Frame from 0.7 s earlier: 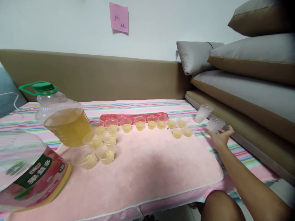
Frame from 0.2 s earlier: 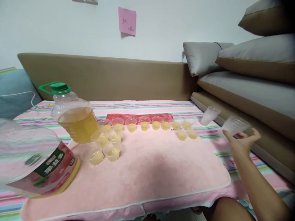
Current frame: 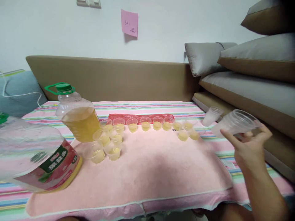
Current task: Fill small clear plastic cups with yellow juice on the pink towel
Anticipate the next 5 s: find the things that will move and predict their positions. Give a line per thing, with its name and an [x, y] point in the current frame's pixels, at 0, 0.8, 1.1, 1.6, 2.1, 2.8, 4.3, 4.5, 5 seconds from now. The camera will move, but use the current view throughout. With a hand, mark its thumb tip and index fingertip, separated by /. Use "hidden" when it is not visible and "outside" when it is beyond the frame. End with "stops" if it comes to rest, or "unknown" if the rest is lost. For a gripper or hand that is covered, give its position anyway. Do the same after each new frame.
short stack of clear plastic cups: [236, 124] [165, 147] [164, 148] [161, 152] [160, 152] [160, 151] [178, 142] [183, 140] [208, 135]
single empty clear plastic cup: hidden hidden hidden hidden hidden hidden [147, 145] [150, 149] [152, 152]
right hand: [217, 135]/[250, 124] [161, 156]/[172, 138] [158, 162]/[171, 139] [155, 163]/[170, 140] [155, 164]/[169, 141] [158, 163]/[170, 142] [173, 149]/[189, 134] [176, 148]/[194, 134] [198, 143]/[222, 134]

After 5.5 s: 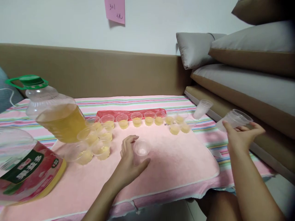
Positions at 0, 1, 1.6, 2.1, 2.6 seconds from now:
short stack of clear plastic cups: [234, 121] [214, 123] [210, 123] stops
left hand: [147, 158]/[137, 139] [142, 158]/[132, 139] [131, 143]/[129, 139] [133, 146]/[129, 160] [134, 146]/[128, 158]
right hand: [220, 123]/[248, 125] [204, 126]/[226, 126] [215, 129]/[238, 125] [157, 141]/[160, 149] [153, 144]/[161, 150]

